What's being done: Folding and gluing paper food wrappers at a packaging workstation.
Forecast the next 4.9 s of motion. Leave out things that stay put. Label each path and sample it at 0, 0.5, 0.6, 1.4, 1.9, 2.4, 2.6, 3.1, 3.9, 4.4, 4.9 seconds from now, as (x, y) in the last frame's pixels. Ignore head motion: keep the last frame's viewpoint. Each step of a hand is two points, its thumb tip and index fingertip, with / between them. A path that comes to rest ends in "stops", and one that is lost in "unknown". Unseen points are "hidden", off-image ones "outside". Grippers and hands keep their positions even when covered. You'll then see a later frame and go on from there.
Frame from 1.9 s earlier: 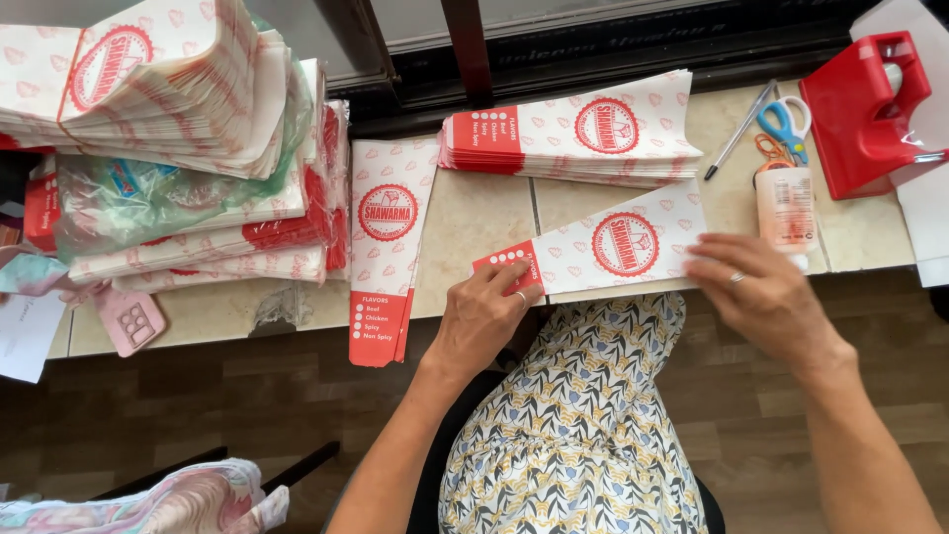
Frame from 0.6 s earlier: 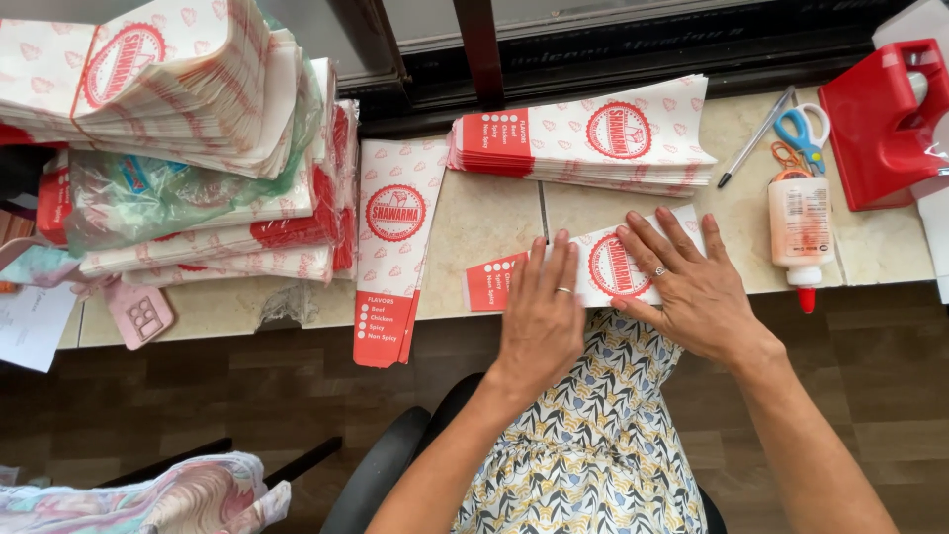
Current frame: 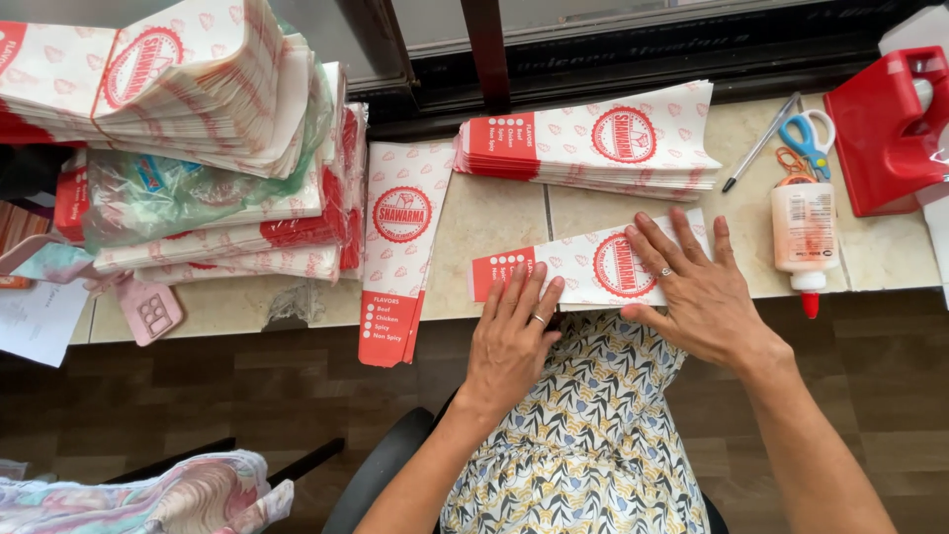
glue bottle with red tip: (805, 233) (805, 233) (805, 233) (805, 233) (805, 233) (870, 244) (812, 287) (817, 275) (624, 285) (799, 243) (819, 262)
red and white shawarma wrapper: (599, 268) (594, 262) (593, 262) (394, 239) stops
red and white shawarma wrapper: (595, 136) (595, 136) (595, 136) (595, 141) (612, 259) (619, 257) (617, 257) (621, 255) (620, 246) (619, 258) (621, 260)
left hand: (548, 328)/(557, 278) (546, 320)/(553, 278) (541, 315)/(551, 278) (396, 285)/(375, 280) (529, 293)/(526, 269) (562, 294)/(558, 277) (554, 272)/(544, 270) (554, 261)/(541, 258) (550, 245)/(547, 251) (560, 279)/(551, 267) (569, 328)/(587, 289)
right hand: (620, 307)/(626, 233) (576, 354)/(604, 264) (597, 354)/(627, 269) (626, 186)/(626, 163) (732, 265)/(723, 253) (823, 260)/(850, 250) (775, 290)/(802, 270) (784, 277)/(829, 270) (603, 297)/(628, 280) (804, 234)/(846, 237) (666, 292)/(687, 254)

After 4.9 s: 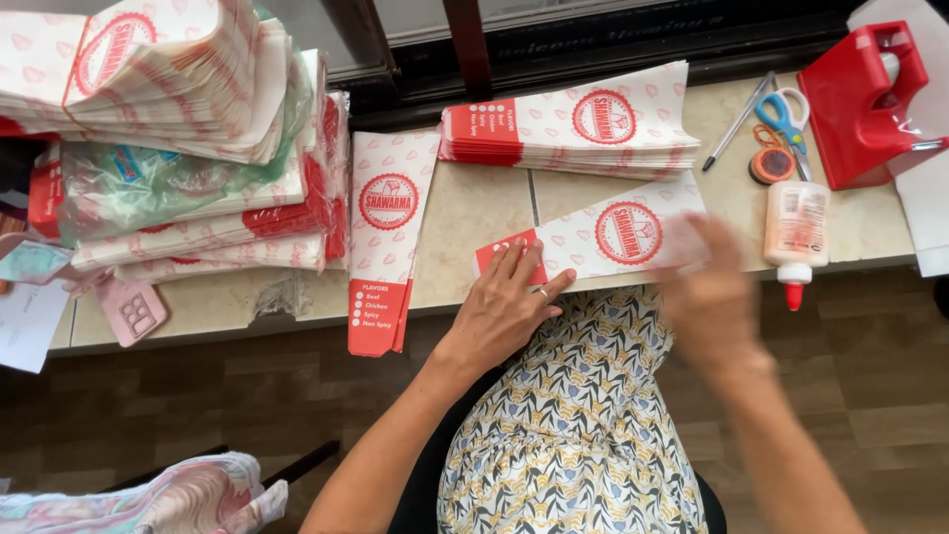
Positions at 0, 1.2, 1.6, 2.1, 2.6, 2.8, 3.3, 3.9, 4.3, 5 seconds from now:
glue bottle with red tip: (796, 231) (796, 231) (796, 231) (793, 228) (797, 256) (734, 266) (772, 254) (758, 259) (574, 271) (793, 224)
red and white shawarma wrapper: (602, 240) (494, 229) (384, 227) stops
red and white shawarma wrapper: (575, 119) (575, 119) (591, 171) (608, 241) (606, 240) (608, 239) (614, 239) (612, 241) (615, 235) (612, 243)
left hand: (554, 310)/(570, 270) (436, 282)/(430, 280) (400, 288)/(361, 269) (541, 275)/(543, 246) (547, 277)/(542, 253) (546, 269)/(538, 260) (529, 243)/(523, 244) (530, 244)/(526, 249) (530, 241)/(530, 241) (544, 280)/(541, 282)
right hand: (647, 270)/(665, 230) (658, 173)/(661, 146) (618, 201)/(606, 195) (777, 231)/(836, 205) (784, 259)/(819, 245) (721, 270)/(756, 266) (756, 256)/(791, 250) (743, 260)/(774, 260) (567, 281)/(585, 266) (799, 207)/(817, 187)

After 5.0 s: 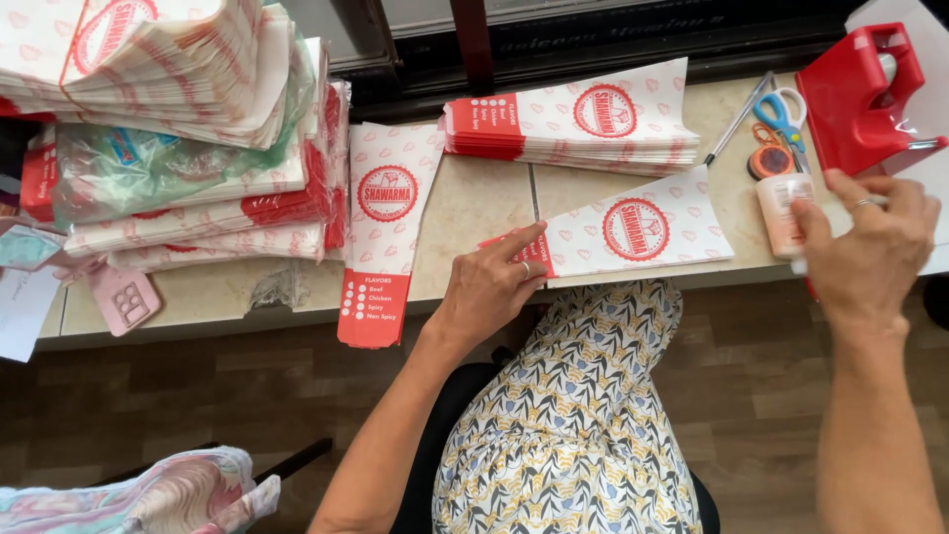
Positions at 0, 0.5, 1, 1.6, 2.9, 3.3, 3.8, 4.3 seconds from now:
red and white shawarma wrapper: (611, 236) (609, 234) (611, 231) (610, 232) (600, 237) (600, 236) (591, 243) (582, 234)
left hand: (542, 273)/(540, 275) (540, 273)/(541, 272) (542, 272)/(539, 269) (531, 271)/(540, 272) (559, 263)/(554, 215) (483, 281)/(475, 238) (521, 271)/(516, 229) (549, 289)/(544, 240)
right hand: (796, 202)/(815, 182) (689, 261)/(686, 255) (685, 256)/(688, 255) (681, 262)/(680, 250) (610, 271)/(607, 195) (605, 269)/(603, 195) (635, 261)/(647, 183) (601, 322)/(632, 233)

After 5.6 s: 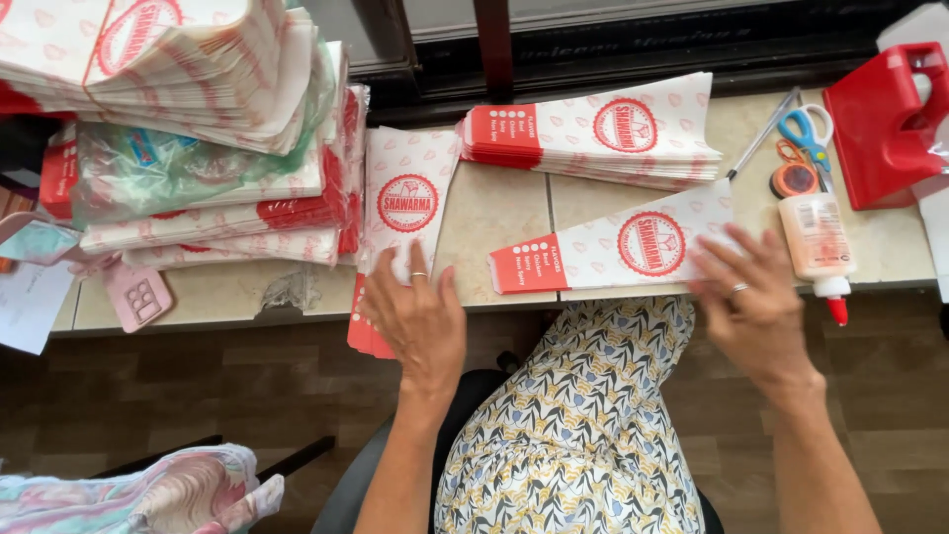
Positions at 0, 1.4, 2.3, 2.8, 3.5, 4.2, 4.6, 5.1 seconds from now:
glue bottle with red tip: (817, 242) (865, 275) (619, 270) (827, 235) stops
left hand: (451, 268)/(422, 246) (554, 252)/(546, 251) (554, 250)/(556, 249) (560, 287)/(555, 283) (556, 283)/(554, 287) (558, 289)/(553, 286) (575, 307)/(579, 283) (591, 264)/(584, 255)
right hand: (705, 273)/(699, 255) (845, 269)/(884, 263) (610, 281)/(628, 269) (845, 218)/(882, 186) (709, 283)/(712, 280) (728, 280)/(708, 282) (637, 267)/(634, 250) (627, 286)/(635, 208)

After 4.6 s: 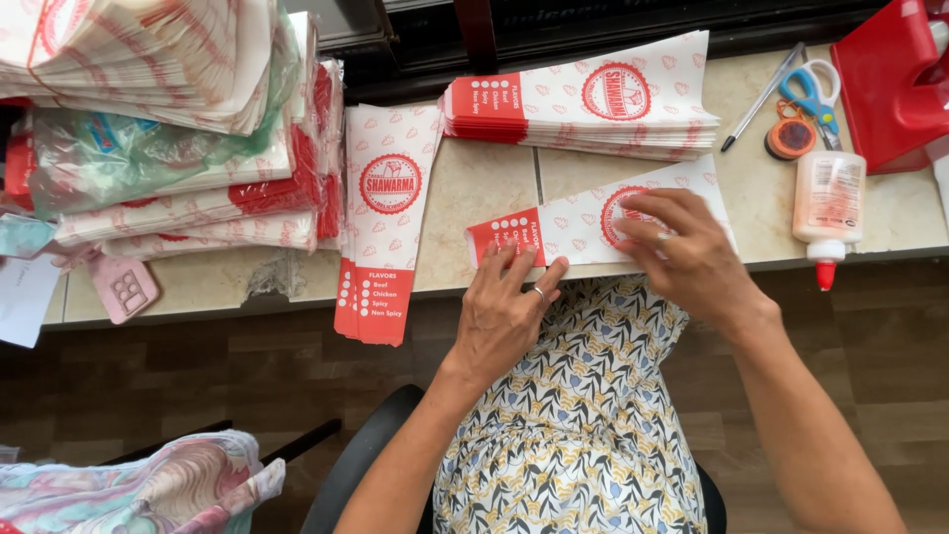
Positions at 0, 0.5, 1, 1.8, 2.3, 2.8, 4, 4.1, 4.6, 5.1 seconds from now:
glue bottle with red tip: (829, 203) (829, 203) (829, 203) (829, 203) (829, 203) (829, 203) (887, 229) (817, 243) (861, 236) (743, 241)
red and white shawarma wrapper: (605, 225) (604, 227) (605, 228) (607, 238) (598, 235) (391, 207) (386, 215) stops
red and white shawarma wrapper: (586, 93) (586, 93) (586, 93) (586, 93) (586, 93) (583, 94) (624, 225) (626, 223) stops
left hand: (557, 287)/(561, 262) (574, 241)/(567, 232) (498, 259)/(484, 226) (539, 267)/(549, 229) (560, 288)/(549, 245) (365, 255)/(358, 260) (552, 247)/(549, 245) (548, 232)/(543, 229) (547, 225)/(543, 230) (546, 220)/(541, 230)
right hand: (622, 244)/(618, 226) (614, 264)/(621, 181) (618, 262)/(624, 180) (663, 223)/(728, 161) (698, 292)/(753, 226) (627, 147)/(624, 99) (864, 230)/(894, 213) (799, 242)/(849, 241) (830, 229)/(884, 241) (730, 242)/(766, 240)

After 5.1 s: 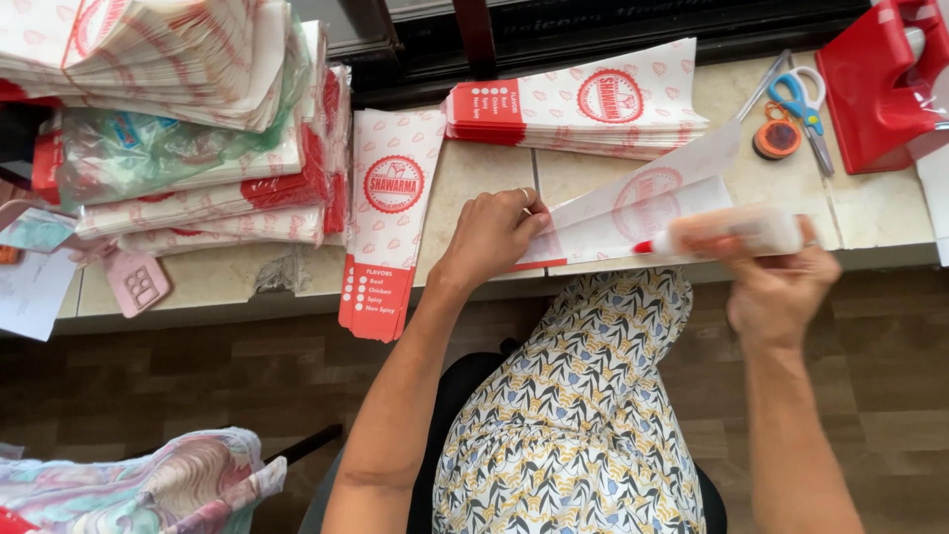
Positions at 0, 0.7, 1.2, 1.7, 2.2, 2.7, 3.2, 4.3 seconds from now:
glue bottle with red tip: (731, 234) (787, 195) (795, 196) stops
red and white shawarma wrapper: (620, 214) (598, 214) (603, 215) (602, 215) (600, 215) (598, 218) (596, 217) (581, 242)
left hand: (542, 216)/(538, 226) (536, 238)/(530, 233) (527, 252)/(523, 250) (522, 248)/(519, 252) (520, 256)/(520, 249) (522, 272)/(524, 252) (543, 239)/(534, 224) (513, 269)/(521, 231)
right hand: (719, 237)/(754, 234) (800, 184)/(820, 183) (702, 236)/(702, 229) (676, 243)/(678, 243) (680, 241)/(679, 242) (622, 237)/(622, 212) (609, 252)/(603, 179) (608, 256)/(636, 174)

